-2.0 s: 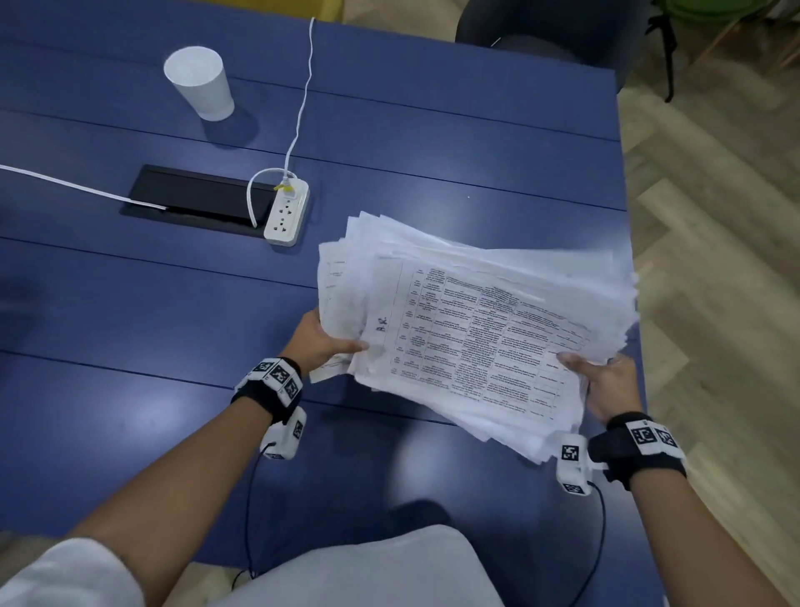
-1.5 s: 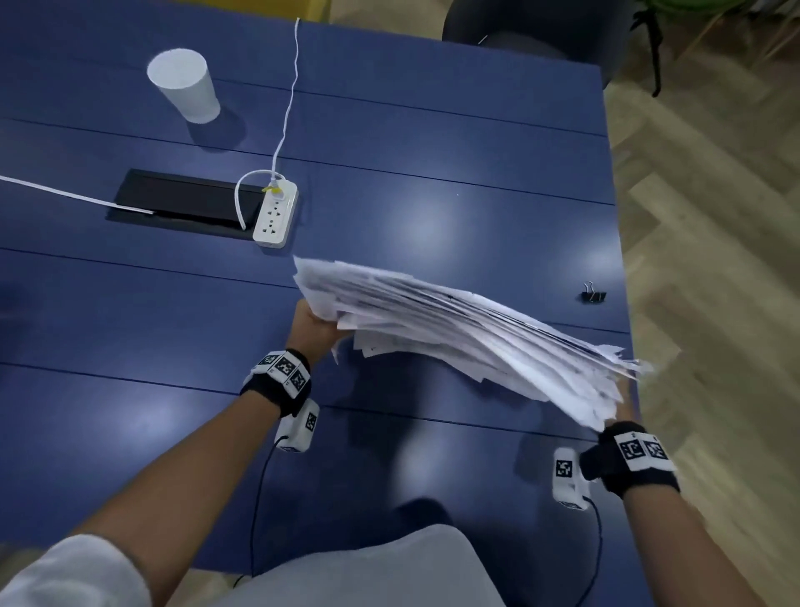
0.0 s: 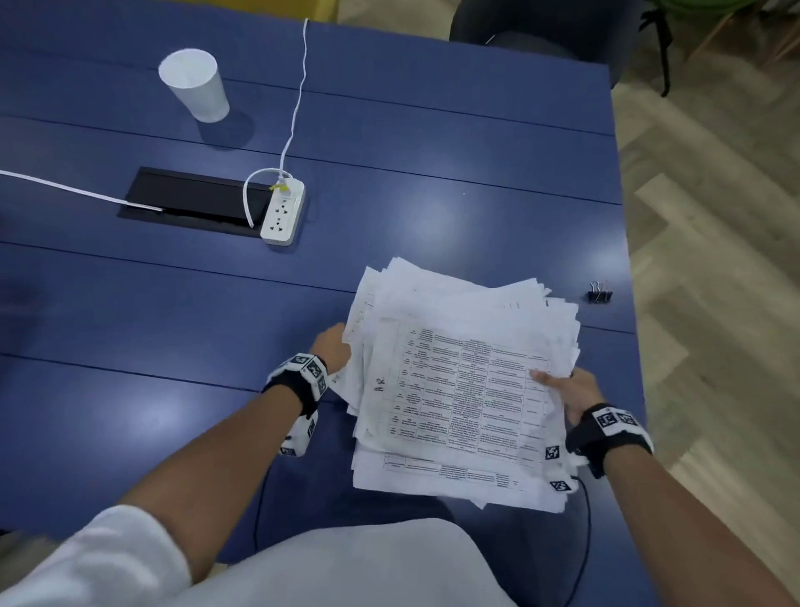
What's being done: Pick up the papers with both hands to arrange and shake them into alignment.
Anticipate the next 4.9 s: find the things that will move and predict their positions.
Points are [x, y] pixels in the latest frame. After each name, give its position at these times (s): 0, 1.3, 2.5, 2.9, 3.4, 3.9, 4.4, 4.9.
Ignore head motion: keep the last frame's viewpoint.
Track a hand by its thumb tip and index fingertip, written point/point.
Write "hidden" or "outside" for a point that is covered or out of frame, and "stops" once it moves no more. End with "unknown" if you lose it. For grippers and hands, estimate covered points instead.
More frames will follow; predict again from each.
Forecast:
stack of printed papers: [462, 382] [463, 375] [475, 399] [470, 401] [473, 411] [454, 412] [448, 437] [463, 397]
left hand: [344, 344]/[350, 337] [409, 310]/[401, 321] [472, 371]/[476, 311] [473, 370]/[459, 341] [460, 385]/[466, 351] [448, 378]/[457, 343] [440, 405]/[438, 367] [413, 357]/[416, 335]
right hand: [531, 372]/[540, 367] [438, 499]/[420, 443] [488, 553]/[484, 466] [485, 530]/[477, 455] [488, 556]/[471, 466] [537, 399]/[559, 404] [522, 429]/[542, 407] [547, 382]/[569, 385]

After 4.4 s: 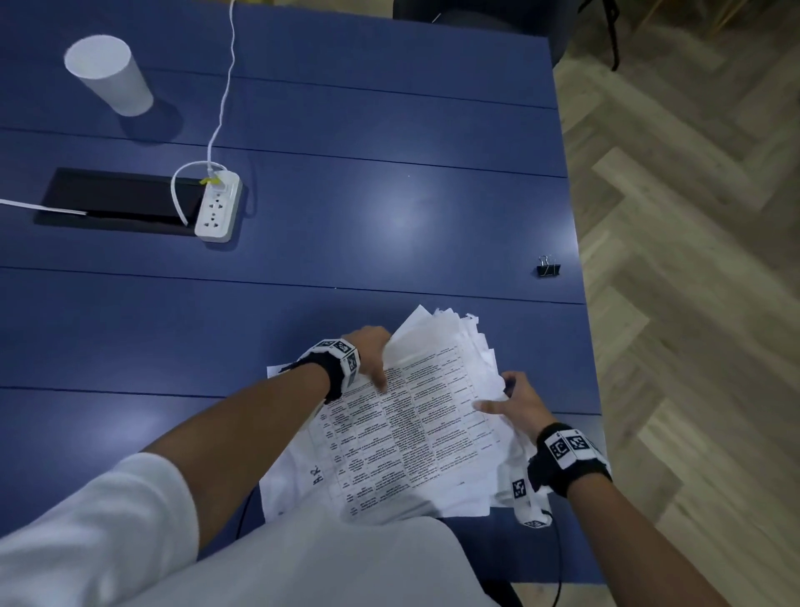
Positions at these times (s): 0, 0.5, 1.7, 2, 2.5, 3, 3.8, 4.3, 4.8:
stack of printed papers: [402, 423] [410, 382] [403, 302] [397, 280] [388, 280] [396, 287] [420, 325] [411, 290] [419, 302]
left hand: [391, 393]/[389, 354] [357, 346]/[361, 324] [298, 345]/[292, 310] [310, 332]/[304, 308] [306, 321]/[295, 300] [313, 314]/[304, 313] [290, 294]/[286, 296] [319, 315]/[308, 294] [324, 320]/[316, 291]
right hand: [476, 408]/[496, 384] [492, 359]/[511, 360] [491, 319]/[495, 313] [483, 312]/[492, 311] [480, 322]/[485, 315] [451, 323]/[474, 321] [520, 338]/[506, 324] [480, 344]/[488, 319] [482, 338]/[496, 310]

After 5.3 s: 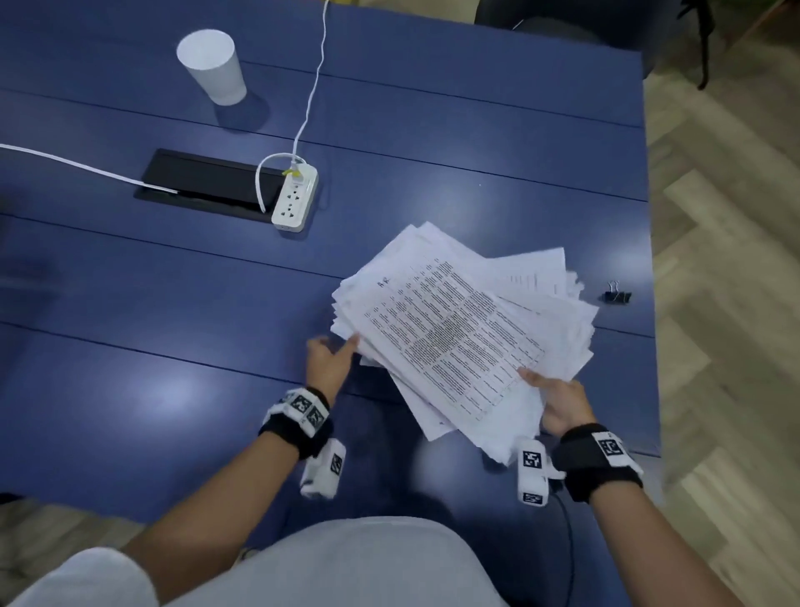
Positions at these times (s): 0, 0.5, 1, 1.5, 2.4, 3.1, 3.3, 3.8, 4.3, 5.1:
stack of printed papers: [460, 335] [424, 343] [424, 370] [439, 380] [445, 388] [441, 394] [445, 405] [470, 390] [517, 329] [510, 311]
left hand: [359, 333]/[338, 343] [389, 361]/[377, 345] [355, 348]/[359, 355] [399, 388]/[385, 373] [393, 383]/[388, 353] [402, 377]/[370, 346] [409, 387]/[372, 359] [421, 389]/[423, 376] [444, 322]/[429, 277] [440, 302]/[441, 262]
right hand: [518, 372]/[523, 368] [491, 423]/[507, 445] [509, 386]/[523, 379] [519, 413]/[529, 413] [500, 399]/[513, 412] [498, 418]/[519, 407] [481, 429]/[505, 413] [492, 431]/[514, 415] [555, 362]/[571, 335] [554, 325]/[584, 292]

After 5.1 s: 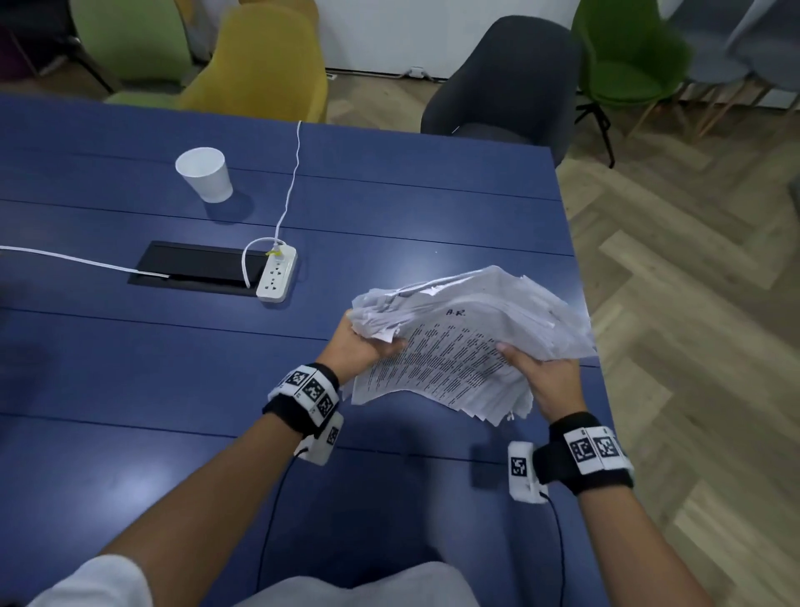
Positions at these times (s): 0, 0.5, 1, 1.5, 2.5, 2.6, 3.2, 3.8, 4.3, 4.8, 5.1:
stack of printed papers: [462, 344] [447, 335] [434, 333] [418, 355] [433, 337] [430, 342] [433, 301] [385, 333] [388, 379] [417, 395] [438, 335]
left hand: [407, 343]/[404, 311] [408, 331]/[407, 297] [394, 317]/[388, 300] [378, 326]/[355, 305] [375, 342]/[359, 319] [378, 364]/[362, 335] [368, 350]/[360, 333] [365, 362]/[357, 358] [346, 400]/[359, 397] [360, 409]/[352, 393] [348, 366]/[339, 340]
right hand: [498, 352]/[515, 323] [439, 326]/[446, 246] [504, 313]/[528, 240] [464, 364]/[474, 325] [467, 363]/[480, 372] [457, 377]/[465, 366] [459, 350]/[466, 337] [468, 398]/[501, 372] [445, 416]/[446, 401] [472, 407]/[478, 389] [493, 391]/[503, 366]

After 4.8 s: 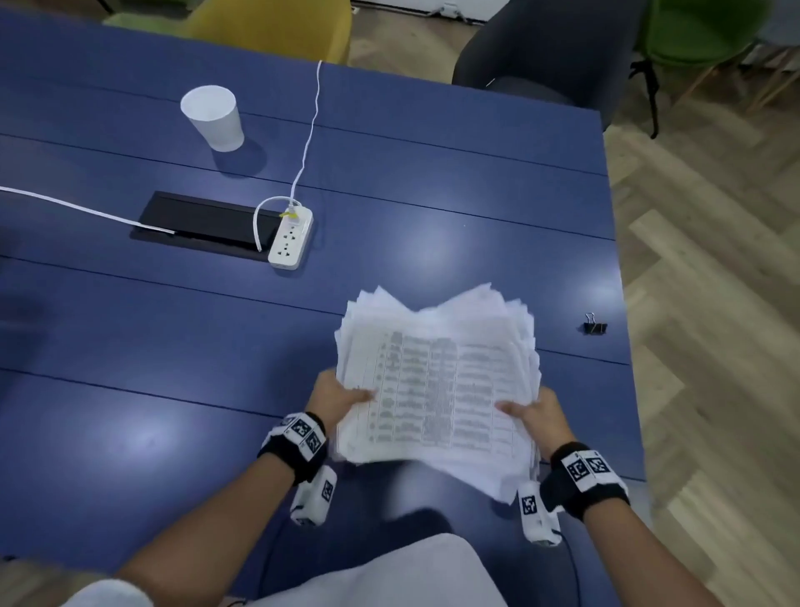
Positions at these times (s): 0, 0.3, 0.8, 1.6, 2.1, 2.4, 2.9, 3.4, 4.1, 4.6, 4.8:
stack of printed papers: [438, 386] [471, 327] [464, 332] [458, 346] [485, 367] [490, 361] [510, 345] [500, 347] [499, 351] [501, 350] [497, 341]
left hand: [377, 396]/[368, 377] [369, 355]/[361, 326] [373, 341]/[367, 330] [375, 350]/[375, 336] [412, 332]/[385, 258] [452, 317]/[455, 302] [433, 330]/[437, 303] [407, 332]/[405, 290] [374, 282]/[363, 275] [392, 311]/[370, 273] [388, 306]/[386, 290]
right hand: [496, 402]/[503, 383] [524, 392]/[538, 366] [519, 382]/[531, 358] [517, 388]/[535, 357] [545, 338]/[544, 340] [535, 357]/[538, 341] [564, 362]/[593, 328] [553, 360]/[577, 332] [558, 362]/[578, 352] [571, 365]/[591, 343] [547, 373]/[565, 348]

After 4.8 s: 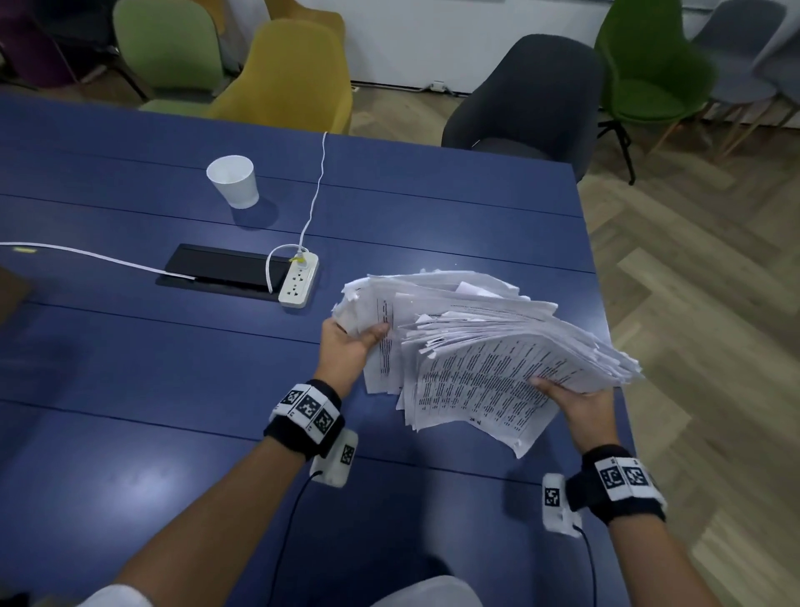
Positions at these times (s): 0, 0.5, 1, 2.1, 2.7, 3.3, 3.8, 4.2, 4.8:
stack of printed papers: [481, 357] [505, 390] [488, 379] [477, 355] [483, 358] [480, 359] [478, 334] [472, 359] [478, 348]
left hand: [384, 328]/[382, 314] [296, 251]/[288, 240] [434, 345]/[441, 336] [410, 365]/[403, 334] [441, 331]/[449, 262] [480, 370]/[514, 295] [418, 359]/[395, 288] [413, 370]/[408, 350] [429, 346]/[427, 318]
right hand: [530, 386]/[544, 362] [553, 399]/[556, 377] [526, 388]/[537, 361] [513, 370]/[528, 343] [516, 364]/[528, 339] [514, 367]/[517, 351] [528, 341]/[542, 318] [510, 376]/[525, 357] [504, 363]/[519, 337]

